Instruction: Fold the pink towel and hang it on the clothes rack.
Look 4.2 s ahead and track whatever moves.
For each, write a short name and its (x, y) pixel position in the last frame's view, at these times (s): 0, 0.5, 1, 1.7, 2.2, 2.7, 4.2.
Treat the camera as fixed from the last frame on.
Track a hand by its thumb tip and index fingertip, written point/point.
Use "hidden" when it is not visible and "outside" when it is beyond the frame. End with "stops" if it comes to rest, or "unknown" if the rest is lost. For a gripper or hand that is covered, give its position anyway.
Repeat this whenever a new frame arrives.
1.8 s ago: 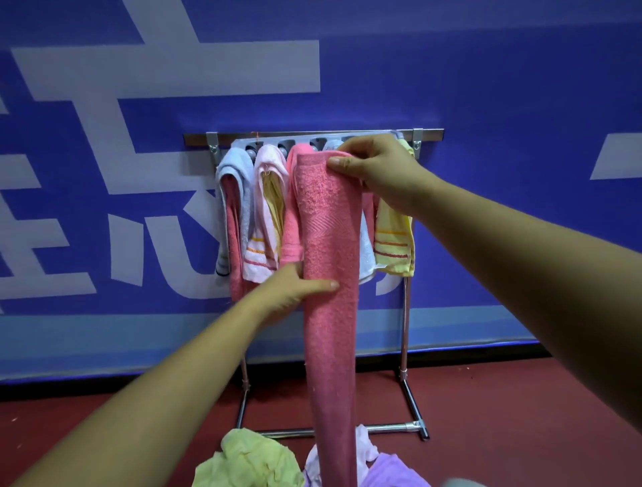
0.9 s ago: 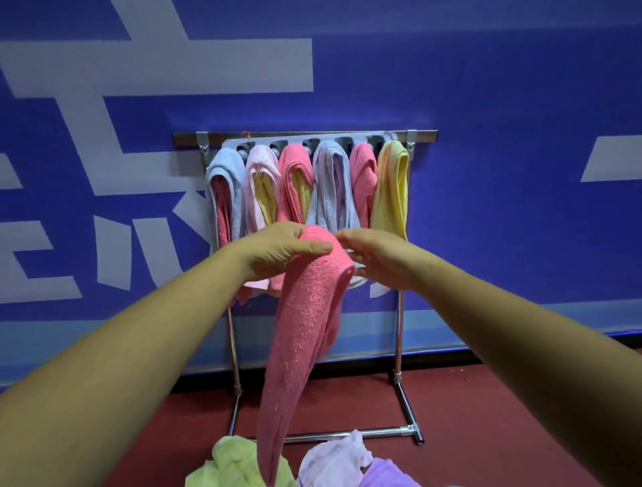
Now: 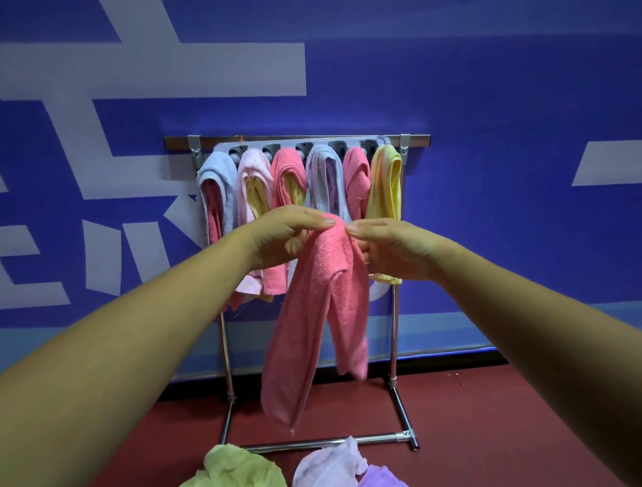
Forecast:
bright pink towel: (323, 266) (346, 225) (348, 200) (346, 219) (347, 222) (344, 226) (364, 210)
left hand: (333, 229)/(345, 234) (345, 190)/(345, 192) (356, 140)/(352, 134) (345, 148)/(362, 143) (362, 149)/(369, 155) (365, 165)/(364, 164) (359, 192)/(345, 175)
right hand: (344, 234)/(343, 245) (376, 186)/(385, 187) (374, 132)/(379, 137) (368, 145)/(373, 146) (375, 161)/(369, 158) (355, 194)/(355, 184) (363, 141)/(356, 147)

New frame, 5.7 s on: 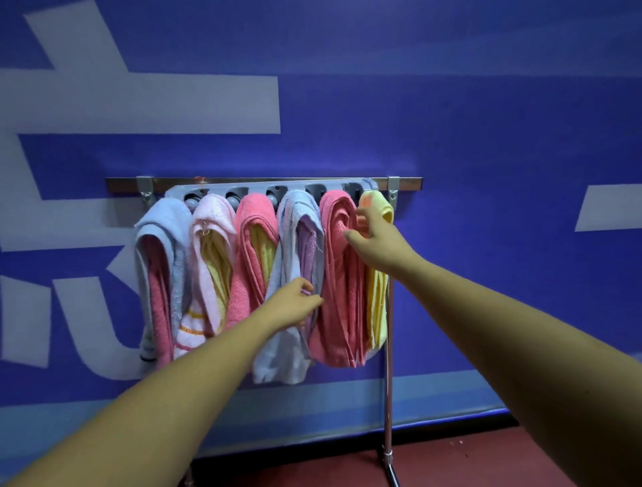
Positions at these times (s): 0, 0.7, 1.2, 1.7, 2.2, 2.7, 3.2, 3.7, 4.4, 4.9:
bright pink towel: (339, 279) (311, 348) stops
left hand: (324, 301)/(315, 295) (241, 454)/(235, 449) outside outside outside (235, 426)/(240, 436) outside outside outside outside
right hand: (344, 230)/(350, 216) (300, 456)/(316, 430) outside outside outside (275, 436)/(277, 441) outside (225, 466)/(229, 482) (238, 458)/(239, 454) (276, 452)/(270, 448)

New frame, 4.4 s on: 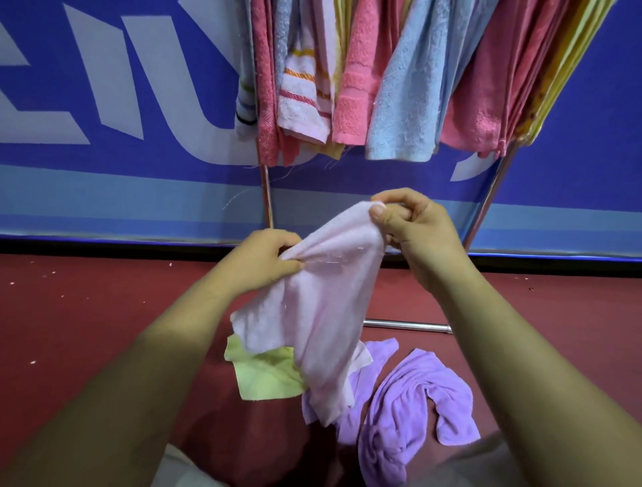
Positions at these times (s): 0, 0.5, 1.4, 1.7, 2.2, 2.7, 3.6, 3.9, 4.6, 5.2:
pale pink towel: (326, 301) (334, 305) (326, 311) (338, 310) (336, 302) (388, 131) (439, 183) (461, 181) (454, 197) (413, 187)
left hand: (301, 266)/(298, 263) (302, 232)/(296, 235) (306, 235)/(295, 243) (291, 250)/(271, 256) (282, 217)/(281, 218) outside outside unknown
right hand: (370, 208)/(370, 204) (402, 216)/(396, 211) (358, 229)/(359, 236) (367, 227)/(364, 230) (395, 208)/(394, 214) outside outside outside outside outside

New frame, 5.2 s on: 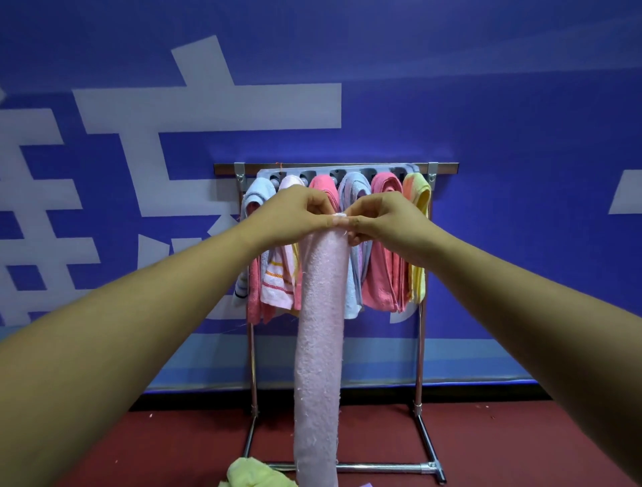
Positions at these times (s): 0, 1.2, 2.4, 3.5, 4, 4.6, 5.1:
pale pink towel: (320, 346) (334, 344) (301, 324) (336, 298) (388, 264) (426, 238) (405, 224)
left hand: (350, 219)/(335, 225) (336, 214)/(334, 218) (323, 247)/(330, 242) (354, 244)/(363, 244) (381, 246)/(384, 252) (428, 199)/(425, 201) (407, 181)/(404, 179)
right hand: (340, 221)/(343, 225) (341, 218)/(339, 221) (397, 299)/(399, 301) (382, 281)/(383, 286) (420, 225)/(409, 239) (454, 185)/(439, 191) (433, 177)/(421, 182)

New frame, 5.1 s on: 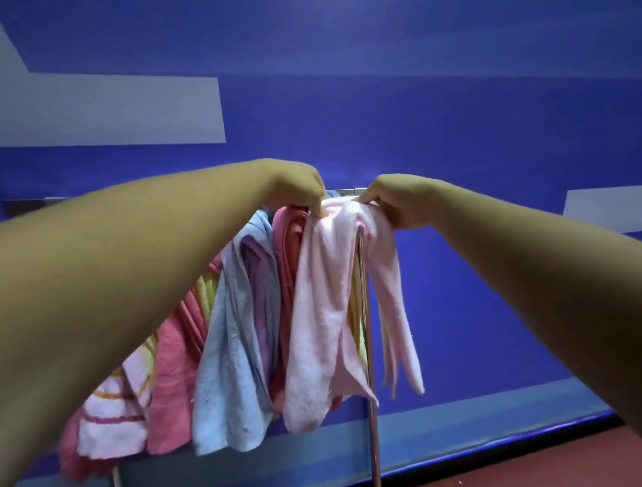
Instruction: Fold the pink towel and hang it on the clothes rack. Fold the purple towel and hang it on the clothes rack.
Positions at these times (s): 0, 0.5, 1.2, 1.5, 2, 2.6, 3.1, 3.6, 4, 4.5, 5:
pale pink towel: (326, 281) (325, 293) (342, 320) (341, 331) (344, 284) (328, 310) (293, 410) stops
left hand: (321, 217)/(318, 214) (328, 205)/(328, 196) (359, 256)/(338, 215) (350, 281)/(340, 253) (366, 305)/(342, 279) (343, 366)/(327, 335) outside/(264, 481) outside outside outside outside
right hand: (359, 209)/(343, 217) (352, 217)/(353, 217) (355, 230)/(345, 236) (351, 223)/(342, 206) (345, 218)/(340, 207) (337, 249)/(347, 211) (319, 453)/(337, 428) outside outside outside outside

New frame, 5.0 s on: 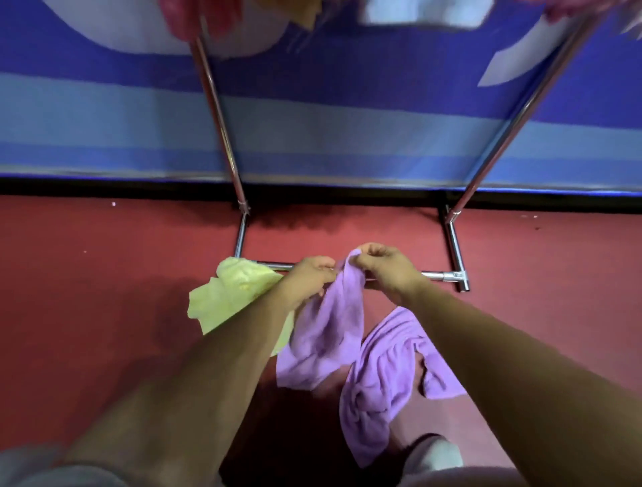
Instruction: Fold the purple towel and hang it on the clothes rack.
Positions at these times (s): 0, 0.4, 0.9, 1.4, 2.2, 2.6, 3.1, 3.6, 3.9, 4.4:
left hand: (340, 275)/(345, 276) (351, 177)/(358, 178) (307, 199)/(303, 211) (299, 274)/(274, 282) (315, 179)/(320, 197) (259, 210)/(274, 204) (282, 283)/(293, 251) (263, 172)/(289, 154) (245, 153)/(264, 154) (286, 206)/(282, 204)
right hand: (350, 260)/(350, 261) (405, 146)/(393, 162) (388, 209)/(378, 220) (404, 134)/(407, 146) (323, 206)/(341, 213) (392, 170)/(409, 188) (372, 148)/(363, 162) (326, 181)/(291, 186) (321, 185)/(339, 199) (317, 218)/(327, 231)

